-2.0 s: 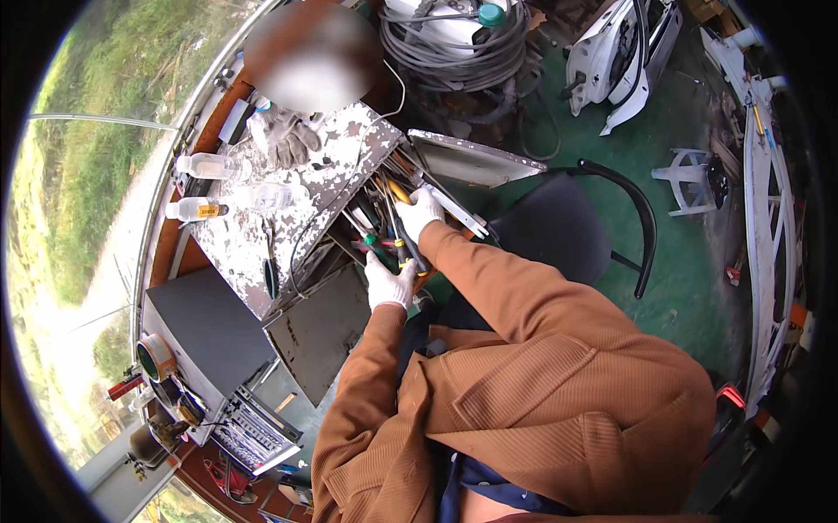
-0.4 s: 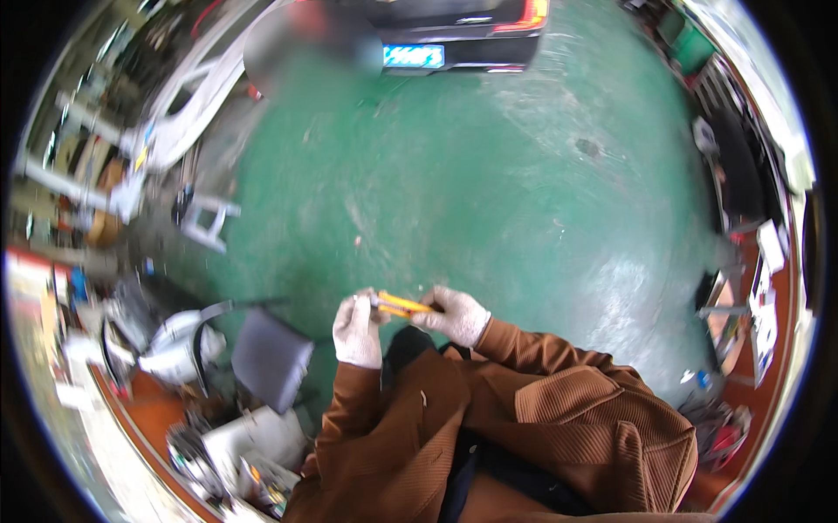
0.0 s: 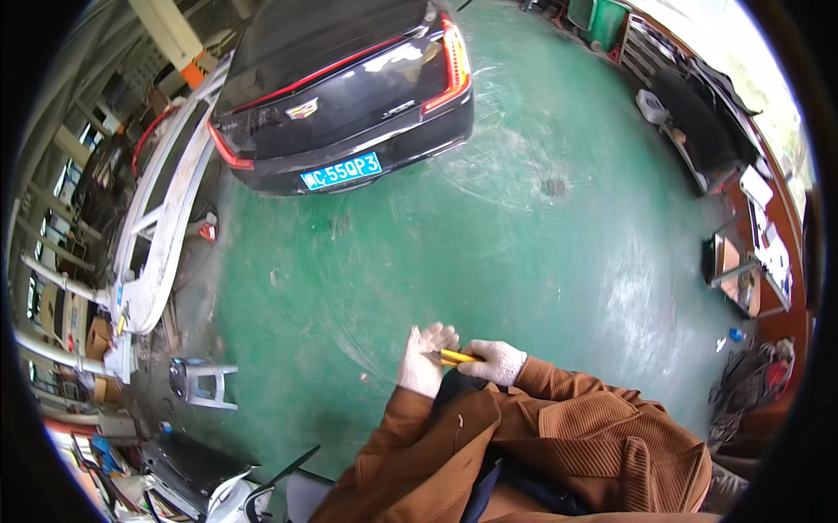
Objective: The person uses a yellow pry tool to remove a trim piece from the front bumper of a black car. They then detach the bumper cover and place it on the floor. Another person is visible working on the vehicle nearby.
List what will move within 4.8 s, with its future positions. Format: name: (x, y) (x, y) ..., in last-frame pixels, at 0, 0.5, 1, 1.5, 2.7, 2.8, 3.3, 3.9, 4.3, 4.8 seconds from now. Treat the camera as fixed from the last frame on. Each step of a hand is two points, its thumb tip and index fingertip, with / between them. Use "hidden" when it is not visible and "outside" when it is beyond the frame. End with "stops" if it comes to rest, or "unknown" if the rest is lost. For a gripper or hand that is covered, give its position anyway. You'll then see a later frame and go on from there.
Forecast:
yellow utility knife: (457, 357) (334, 237) (240, 230) (192, 212) (202, 116) (203, 111) (222, 87) (239, 59) (249, 40) (272, 23)
left hand: (408, 329)/(438, 328) (272, 230)/(312, 216) (206, 249)/(228, 230) (169, 220)/(187, 211) (193, 120)/(201, 114) (194, 117)/(202, 111) (211, 88)/(219, 84) (234, 55)/(243, 54) (242, 41)/(250, 38) (261, 27)/(267, 25)
right hand: (462, 369)/(467, 360) (339, 240)/(346, 238) (245, 226)/(250, 227) (192, 210)/(198, 213) (203, 114)/(205, 118) (204, 108)/(206, 112) (222, 85)/(225, 88) (241, 56)/(242, 60) (250, 38)/(252, 41) (272, 22)/(274, 25)

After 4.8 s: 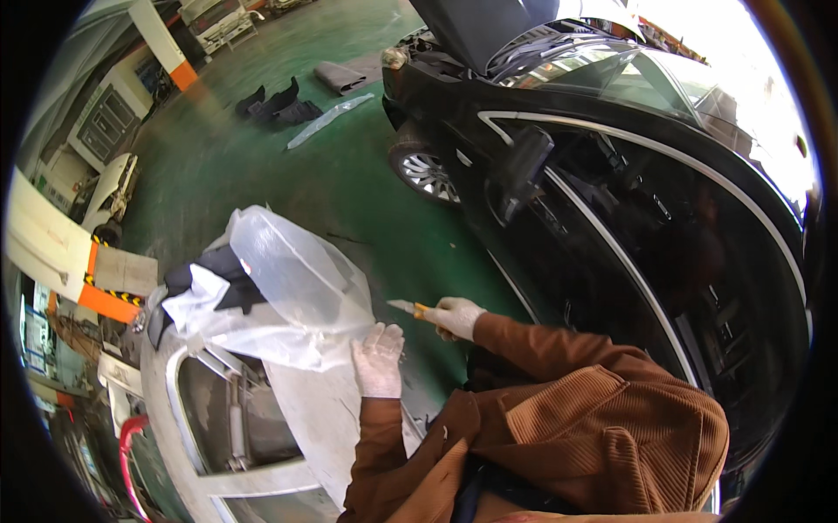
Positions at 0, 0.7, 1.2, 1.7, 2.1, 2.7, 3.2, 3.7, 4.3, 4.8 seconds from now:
yellow utility knife: (416, 310) (384, 194) (390, 112) (388, 104) stops
left hand: (348, 340)/(380, 327) (313, 222)/(325, 223) (345, 124)/(353, 136) (387, 122)/(396, 129) (388, 115)/(397, 117) stops
right hand: (424, 311)/(435, 324) (380, 188)/(389, 197) (385, 105)/(391, 104) (385, 97)/(389, 99) stops

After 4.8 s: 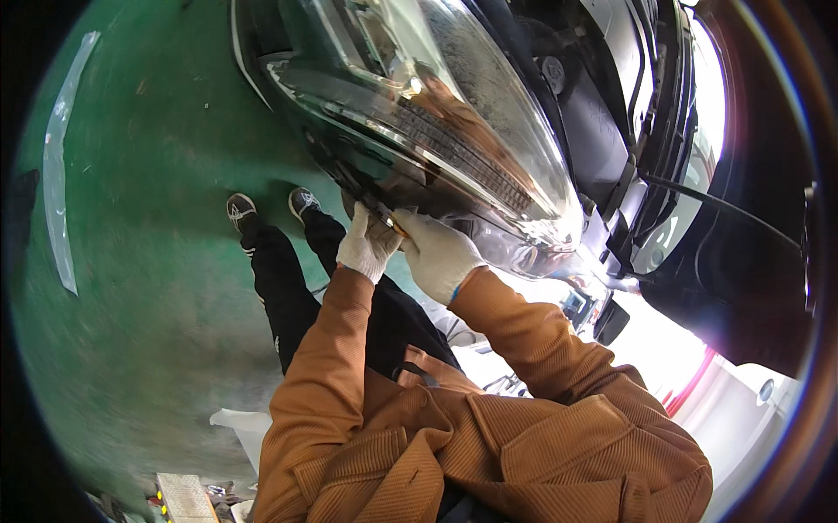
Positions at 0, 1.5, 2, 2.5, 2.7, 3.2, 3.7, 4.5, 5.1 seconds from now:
yellow utility knife: (398, 229) (411, 255) (411, 245) (382, 299) (307, 257) (279, 227) stops
black front bumper cover: (340, 157) (454, 180) hidden hidden hidden (327, 89) (344, 125) (350, 139) (340, 125)
left hand: (355, 203)/(381, 203) (381, 213)/(398, 212) (370, 218)/(388, 214) (322, 228)/(326, 234) (283, 191)/(282, 189) (300, 118)/(292, 130) (307, 119)/(296, 128) (317, 129)/(302, 134) (320, 135)/(304, 137)
right hand: (407, 239)/(400, 214) (418, 234)/(404, 241) (417, 231)/(406, 241) (391, 291)/(370, 278) (308, 273)/(302, 259) (291, 179)/(288, 180) (361, 201)/(375, 198) (381, 204)/(390, 195) (270, 230)/(290, 212)

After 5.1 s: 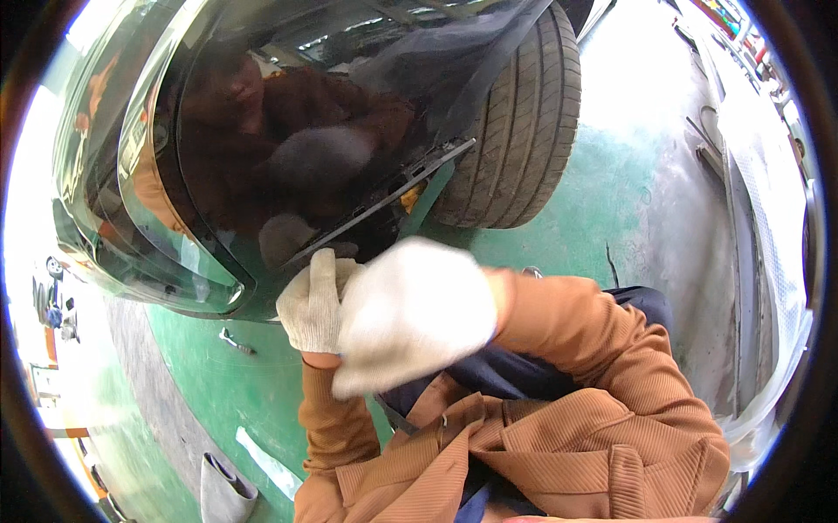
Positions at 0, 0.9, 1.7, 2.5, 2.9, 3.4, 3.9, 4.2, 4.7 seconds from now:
black front bumper cover: (308, 222) (308, 218) (325, 218) (275, 295) (265, 300) (249, 299) (254, 287) (257, 312) (257, 312)
left hand: (321, 250)/(342, 269) (299, 263)/(322, 285) (279, 269)/(345, 287) (306, 281)/(338, 287) (265, 302)/(300, 301) (246, 296)/(278, 298) (251, 303)/(277, 294) (186, 353)/(179, 346) (107, 325)/(91, 333)
right hand: (357, 386)/(372, 335) (328, 343)/(336, 315) (390, 292)/(416, 268) (314, 329)/(331, 307) (301, 342)/(319, 320) (273, 353)/(284, 337) (252, 360)/(263, 344) (148, 258)/(121, 251) (143, 16)/outside

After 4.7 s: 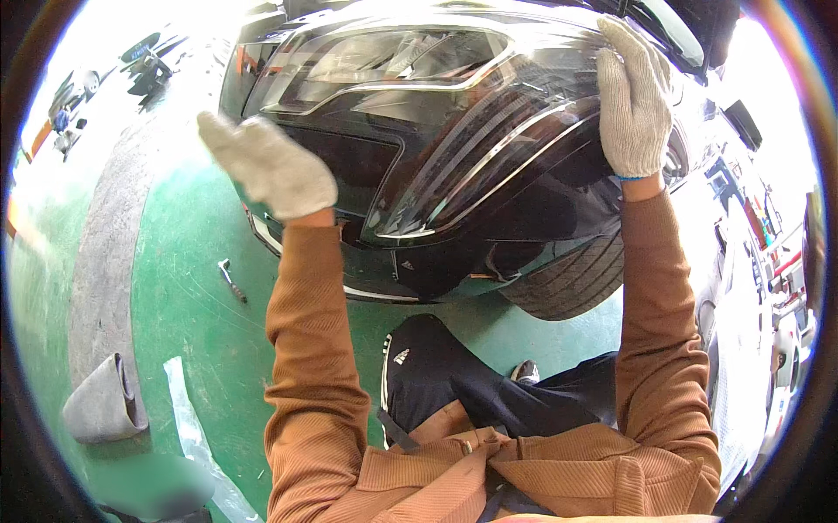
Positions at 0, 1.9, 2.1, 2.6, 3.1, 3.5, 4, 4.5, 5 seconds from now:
black front bumper cover: (369, 259) (344, 254) (351, 254) (340, 243) (377, 258) (336, 249) (320, 231) (322, 219) (275, 172)
left hand: (243, 135)/(196, 124) (337, 213)/(306, 204) (296, 164)/(254, 156) unknown
right hand: (603, 57)/(604, 28) (600, 86)/(595, 62) (384, 310)/(387, 305) (315, 310)/(342, 305) (434, 320)/(452, 306) (558, 239)/(551, 220) (525, 12)/(508, 10) (541, 13)/(517, 16) (540, 16)/(517, 15)

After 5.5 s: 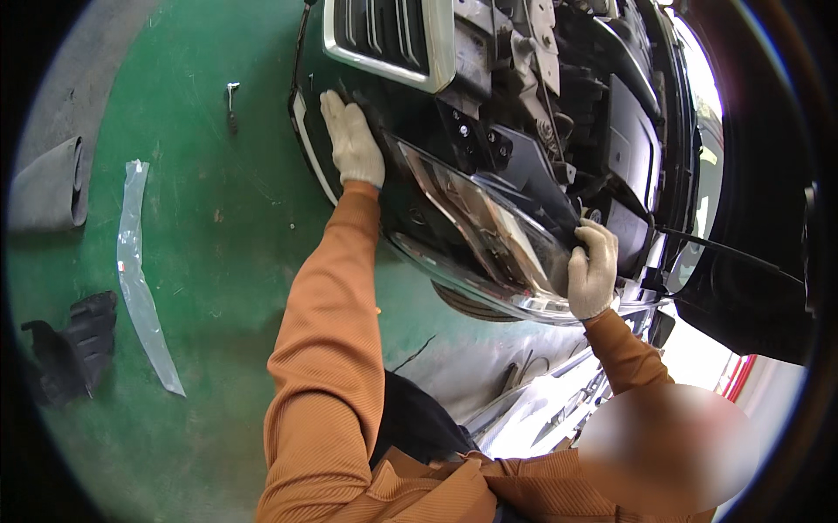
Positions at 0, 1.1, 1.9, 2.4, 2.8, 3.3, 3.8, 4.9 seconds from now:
black front bumper cover: (367, 131) (376, 172) (352, 145) (355, 134) (360, 143) (362, 136) (362, 150) (324, 23)
left hand: (346, 105)/(326, 91) (422, 229)/(366, 185) (336, 169)/(332, 169) (332, 186)/(337, 186) (335, 191)/(339, 191) (343, 184)/(339, 185) (341, 184)/(334, 180) (136, 329)/(138, 340)
right hand: (583, 250)/(583, 230) (586, 243)/(584, 224) (581, 246)/(581, 223) (460, 150)/(439, 110) (430, 140)/(400, 116) (428, 134)/(399, 119) (443, 120)/(411, 118) (408, 146)/(399, 124)

